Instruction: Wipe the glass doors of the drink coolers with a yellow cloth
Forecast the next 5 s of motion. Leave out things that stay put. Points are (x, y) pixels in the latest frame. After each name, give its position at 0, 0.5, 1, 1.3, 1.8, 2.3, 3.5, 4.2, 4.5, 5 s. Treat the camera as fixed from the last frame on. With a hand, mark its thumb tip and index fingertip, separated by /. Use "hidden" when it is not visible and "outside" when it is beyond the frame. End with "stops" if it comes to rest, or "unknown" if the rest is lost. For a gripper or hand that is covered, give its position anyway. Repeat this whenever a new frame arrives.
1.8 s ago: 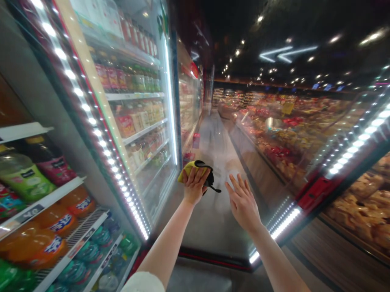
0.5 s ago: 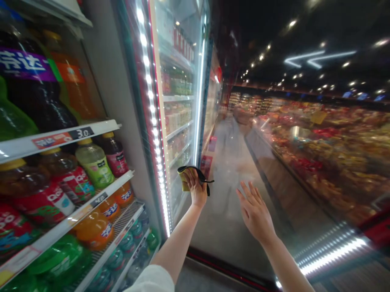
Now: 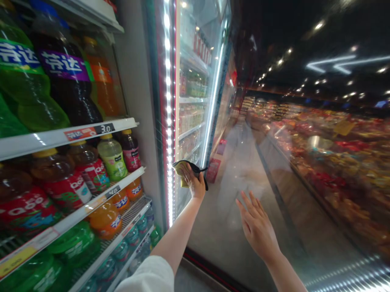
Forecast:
yellow cloth with black trim: (189, 173) (191, 171) (180, 178) (167, 171) (171, 188) (195, 180) (217, 197) (243, 194) (253, 215) (270, 220)
left hand: (197, 172)/(185, 165) (202, 173)/(191, 163) (180, 186)/(190, 181) (167, 181)/(177, 174) (170, 199)/(176, 187) (205, 193)/(204, 180) (217, 209)/(229, 208) (244, 208)/(258, 201) (250, 222)/(268, 230) (266, 228)/(288, 237)
right hand: (246, 214)/(235, 199) (243, 216)/(230, 203) (233, 218)/(221, 206) (221, 209)/(212, 197) (217, 211)/(209, 200) (237, 220)/(230, 206) (264, 240)/(254, 224) (301, 262)/(285, 239) (307, 268)/(291, 243) (316, 272)/(299, 247)

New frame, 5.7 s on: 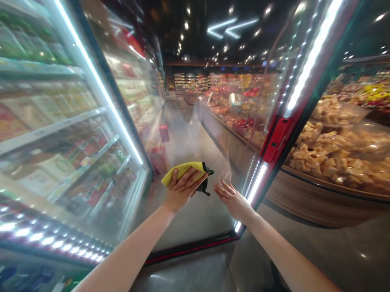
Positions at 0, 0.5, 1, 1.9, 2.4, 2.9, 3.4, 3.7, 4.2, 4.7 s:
yellow cloth with black trim: (186, 174) (175, 171) (180, 171) (190, 169) (197, 163) (202, 166) (220, 154) (221, 161) (247, 135) (243, 148)
left hand: (190, 186)/(205, 178) (180, 181)/(192, 171) (185, 177)/(196, 171) (199, 175)/(201, 167) (207, 166)/(213, 157) (210, 167)/(213, 158) (224, 161)/(231, 152) (223, 166)/(234, 159) (254, 140)/(258, 129) (247, 155)/(252, 145)
right hand: (227, 200)/(214, 191) (221, 184)/(208, 178) (222, 177)/(211, 173) (223, 175)/(216, 173) (223, 173)/(216, 172) (233, 171)/(229, 169) (237, 172)/(233, 170) (240, 171)/(236, 170) (265, 147)/(261, 142) (255, 148)/(251, 140)

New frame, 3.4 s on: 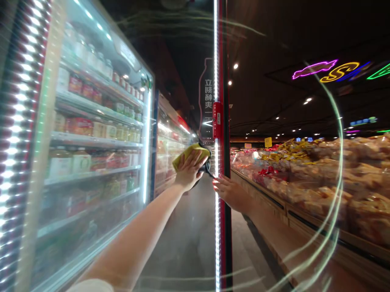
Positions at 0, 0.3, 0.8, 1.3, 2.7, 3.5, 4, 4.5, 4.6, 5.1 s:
yellow cloth with black trim: (192, 157) (193, 167) (219, 133) (220, 152) (199, 172) (188, 183) (184, 182) (186, 183) (188, 183) (185, 189)
left hand: (200, 172)/(206, 157) (199, 180)/(210, 168) (233, 143)/(234, 127) (231, 167)/(233, 150) (207, 187)/(214, 172) (191, 201)/(202, 188) (189, 198)/(197, 182) (186, 206)/(184, 176) (183, 207)/(187, 179) (175, 206)/(185, 193)
right hand: (217, 193)/(213, 190) (222, 191)/(217, 190) (246, 148)/(236, 138) (240, 155)/(229, 142) (220, 195)/(209, 181) (201, 204)/(192, 188) (197, 199)/(192, 177) (199, 193)/(191, 180) (203, 191)/(195, 181) (182, 194)/(183, 178)

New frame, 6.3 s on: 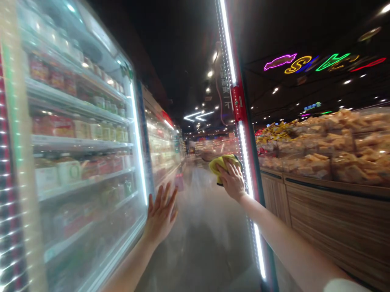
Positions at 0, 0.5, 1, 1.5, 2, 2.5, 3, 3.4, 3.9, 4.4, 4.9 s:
yellow cloth with black trim: (224, 167) (212, 170) (206, 171) (183, 180) (174, 182) (155, 173) (156, 157) (154, 164) (136, 172) (125, 173) (107, 175)
left hand: (173, 207)/(177, 189) (171, 212)/(174, 192) (167, 216)/(162, 192) (161, 223)/(150, 202) (137, 238)/(139, 210) (124, 238)/(124, 211) (128, 232)/(122, 199) (123, 237)/(120, 203) (104, 236)/(95, 203) (104, 238)/(94, 208) (71, 247)/(53, 213)
right hand: (220, 174)/(214, 165) (208, 180)/(200, 169) (201, 182)/(194, 171) (174, 193)/(168, 180) (167, 196)/(160, 181) (143, 186)/(138, 171) (143, 167)/(141, 153) (145, 176)/(138, 163) (129, 185)/(119, 174) (119, 188)/(108, 176) (99, 191)/(87, 179)

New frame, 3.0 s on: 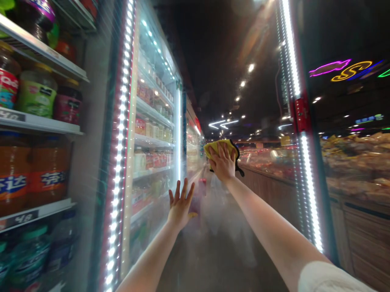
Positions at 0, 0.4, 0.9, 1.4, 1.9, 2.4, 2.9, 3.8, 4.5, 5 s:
yellow cloth with black trim: (222, 152) (220, 158) (206, 163) (198, 163) (186, 163) (175, 166) (163, 169) (155, 164) (143, 192) (142, 185)
left hand: (194, 213)/(194, 184) (190, 216)/(193, 186) (176, 212)/(175, 183) (176, 213)/(175, 187) (155, 214)/(148, 185) (153, 217)/(148, 189) (152, 220)/(146, 192) (145, 225)/(134, 200) (129, 241)/(119, 217) (126, 242)/(116, 219)
right hand: (211, 160)/(210, 148) (213, 168)/(207, 156) (200, 173)/(193, 163) (193, 174)/(185, 163) (180, 173)/(172, 163) (166, 179)/(161, 169) (153, 183)/(149, 174) (149, 177)/(141, 172) (137, 202)/(131, 204) (130, 198)/(122, 194)

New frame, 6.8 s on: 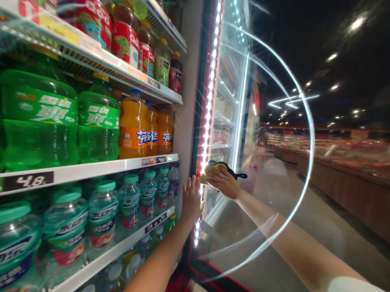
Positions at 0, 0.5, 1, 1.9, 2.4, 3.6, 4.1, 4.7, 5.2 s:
yellow cloth with black trim: (216, 172) (222, 179) (240, 162) (268, 169) (290, 174) (325, 199) (342, 197) (383, 181) outside
left hand: (200, 198)/(199, 178) (207, 198)/(205, 178) (219, 191)/(217, 171) (242, 192)/(244, 166) (254, 197)/(258, 169) (267, 195)/(269, 163) (267, 193)/(269, 163) (314, 202)/(334, 170) (318, 209)/(341, 179)
right hand: (212, 182)/(204, 180) (217, 188)/(211, 187) (235, 177)/(226, 169) (261, 180)/(251, 170) (283, 186)/(271, 175) (315, 207)/(300, 192) (332, 207)/(315, 189) (373, 196)/(353, 175) outside

